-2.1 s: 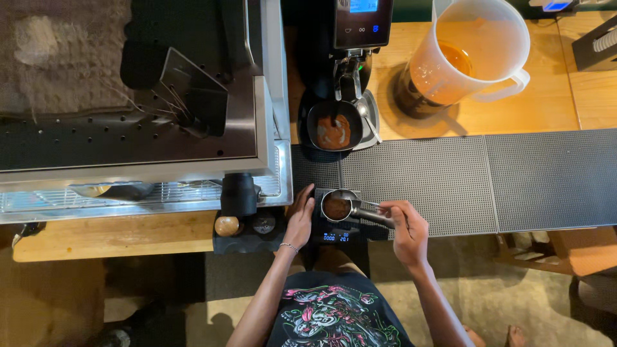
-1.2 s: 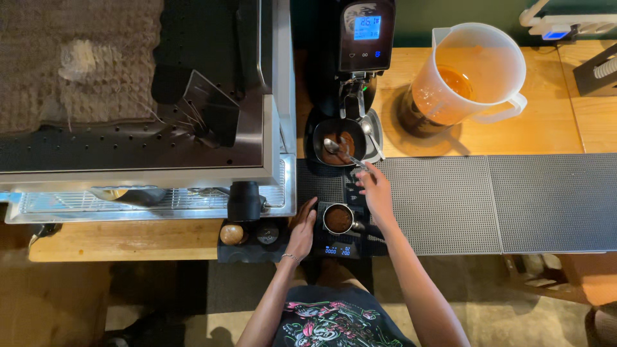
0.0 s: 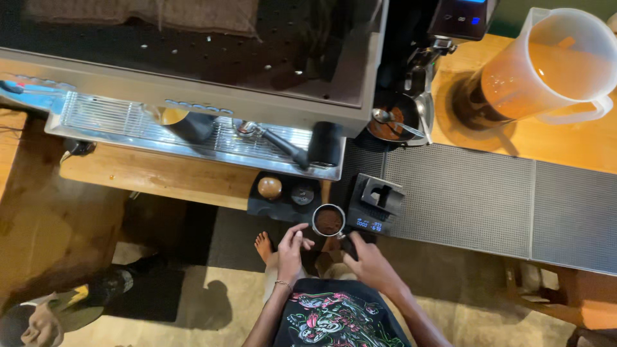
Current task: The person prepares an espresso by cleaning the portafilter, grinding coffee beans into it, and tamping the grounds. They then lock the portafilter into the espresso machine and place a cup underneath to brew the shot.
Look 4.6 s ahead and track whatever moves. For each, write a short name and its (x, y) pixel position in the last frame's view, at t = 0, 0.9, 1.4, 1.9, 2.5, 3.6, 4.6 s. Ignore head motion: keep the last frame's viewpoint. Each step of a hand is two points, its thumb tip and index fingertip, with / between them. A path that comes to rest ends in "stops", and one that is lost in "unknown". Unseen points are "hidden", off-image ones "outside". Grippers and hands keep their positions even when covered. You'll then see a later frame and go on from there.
black-handled portafilter with coffee grounds: (339, 234) (257, 236) stops
metal dosing ring: (329, 220) (267, 219) (257, 220) (257, 219) (313, 215) stops
round black coffee distributor: (303, 195) (303, 195) (303, 195) (303, 195) (303, 195) (297, 199) (256, 220)
left hand: (299, 231)/(307, 225) (268, 239)/(271, 256) (265, 240)/(262, 255) stops
right hand: (342, 255)/(345, 251) (261, 237)/(277, 225) (257, 238)/(263, 205) (253, 238)/(264, 205) (305, 223)/(326, 200) (290, 213)/(293, 187) (272, 233)/(252, 211)

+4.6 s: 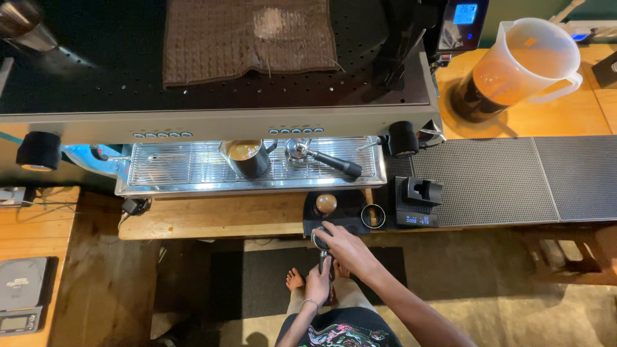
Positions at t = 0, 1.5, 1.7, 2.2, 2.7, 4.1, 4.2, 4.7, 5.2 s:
black-handled portafilter with coffee grounds: (323, 253) (322, 255) (323, 253) (323, 252) (323, 254) (321, 263) (321, 265) (319, 269) (320, 263)
round black coffee distributor: (322, 238) (324, 238) (344, 220) (348, 213) (351, 206) stops
wooden-handled tamper: (326, 203) (326, 203) (326, 203) (326, 203) (322, 215) (321, 232) stops
right hand: (338, 247)/(316, 230) (322, 249)/(318, 228) (338, 233)/(338, 210) (337, 217)/(341, 195) (325, 223)/(318, 204) (302, 231)/(313, 233) (306, 231)/(315, 236) (308, 236)/(314, 238) (309, 233)/(314, 230)

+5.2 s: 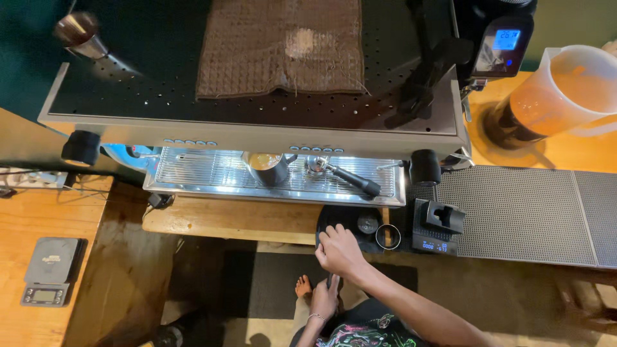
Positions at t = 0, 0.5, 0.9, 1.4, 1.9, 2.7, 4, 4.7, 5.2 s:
black-handled portafilter with coffee grounds: (330, 278) (332, 269) (332, 268) (333, 297) (335, 296) (340, 300) (232, 259) (207, 200) (189, 172)
wooden-handled tamper: (333, 247) (336, 238) (336, 219) stops
left hand: (337, 274)/(338, 290) (337, 273)/(337, 295) (337, 273)/(336, 296) (337, 304)/(329, 327) (337, 306)/(328, 327) (344, 309)/(337, 331) (221, 264)/(228, 289) (206, 249)/(210, 237) (213, 235)/(222, 229)
right hand: (322, 247)/(327, 245) (336, 247)/(333, 229) (332, 230)/(331, 214) (326, 248)/(329, 263) (354, 308)/(329, 286) (352, 306)/(333, 289) (232, 274)/(223, 274) (194, 208)/(194, 212) (180, 161)/(186, 159)

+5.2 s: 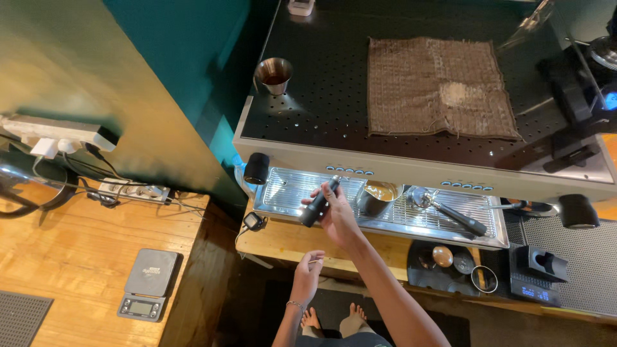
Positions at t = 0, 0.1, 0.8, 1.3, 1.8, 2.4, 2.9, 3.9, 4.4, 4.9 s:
small metal pitcher: (377, 197) (377, 197) (377, 197) (377, 197) (377, 197) (374, 200) (347, 194) stops
left hand: (320, 260)/(325, 255) (322, 256)/(327, 252) (325, 246)/(329, 244) (330, 243)/(333, 242) (355, 222)/(352, 208) (384, 213)/(360, 183) (356, 205)/(333, 178) (306, 197)/(312, 194) (340, 173)/(332, 182) (338, 172)/(331, 184)
right hand: (325, 186)/(323, 185) (324, 182)/(321, 183) (322, 178)/(322, 176) (343, 177)/(326, 189) (406, 208)/(402, 207) (398, 203)/(401, 190) (366, 197)/(368, 183) (357, 211)/(358, 199) (344, 222)/(340, 214) (347, 224)/(341, 217)

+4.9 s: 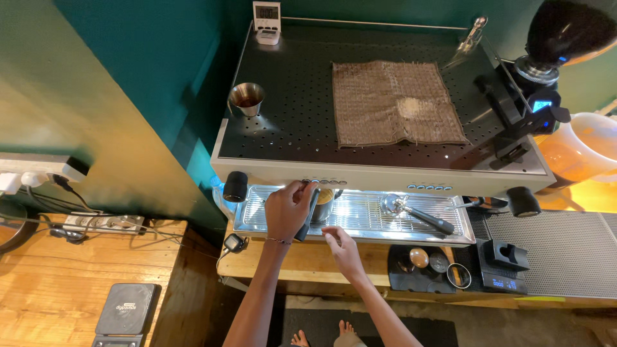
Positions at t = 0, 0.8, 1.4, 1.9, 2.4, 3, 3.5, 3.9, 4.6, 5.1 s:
empty black-handled portafilter: (413, 212) (413, 212) (413, 212) (413, 212) (413, 212) (411, 213) (433, 245) (451, 285) (471, 289) (404, 291)
left hand: (314, 184)/(308, 196) (316, 272)/(319, 265) (316, 274)/(321, 268) (322, 274)/(328, 267) (380, 264)/(386, 262) (405, 251)/(410, 245) (416, 249)/(407, 241) (435, 266)/(430, 245) (392, 275)/(389, 267) (366, 309)/(360, 300)
right hand: (327, 235)/(320, 229) (344, 271)/(339, 267) (346, 274)/(340, 269) (348, 271)/(343, 267) (416, 244)/(413, 233) (421, 225)/(423, 214) (440, 258)/(440, 249) (459, 301)/(459, 297) (482, 306)/(480, 297) (415, 298)/(413, 300)

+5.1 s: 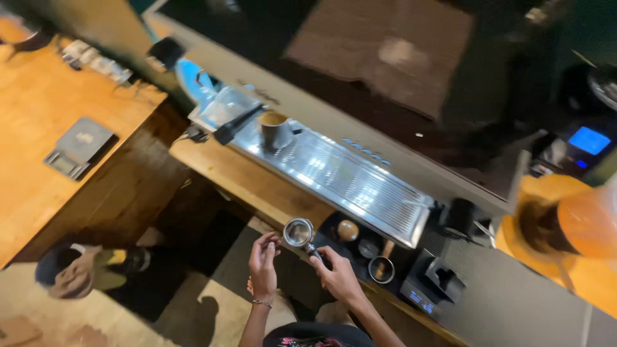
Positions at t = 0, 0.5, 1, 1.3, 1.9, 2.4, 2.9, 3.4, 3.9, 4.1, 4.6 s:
empty black-handled portafilter: (308, 247) (202, 235) (98, 236) (70, 241) (80, 261) (87, 264) (84, 263) (79, 260) (63, 261) (65, 261) (53, 255)
crumpled brown cleaning cloth: (75, 276) (75, 276) (75, 276) (75, 276) (79, 283) (83, 285) (59, 276) (62, 271) (88, 274) (67, 266) (54, 270)
left hand: (271, 244)/(273, 235) (155, 261)/(163, 254) (87, 265)/(90, 260) (83, 284)/(82, 294) (79, 285)/(90, 285) (77, 286)/(99, 287) (74, 284)/(79, 289) (67, 278)/(68, 279) (80, 277)/(82, 269) (70, 265)/(63, 262) (56, 274)/(60, 262)
right hand: (311, 257)/(312, 259) (204, 242)/(205, 245) (98, 238)/(103, 242) (66, 242)/(76, 245) (88, 262)/(88, 255) (97, 269)/(100, 262) (85, 268)/(89, 268) (70, 273)/(80, 270) (54, 274)/(63, 274) (59, 272)/(69, 272) (47, 266)/(55, 260)

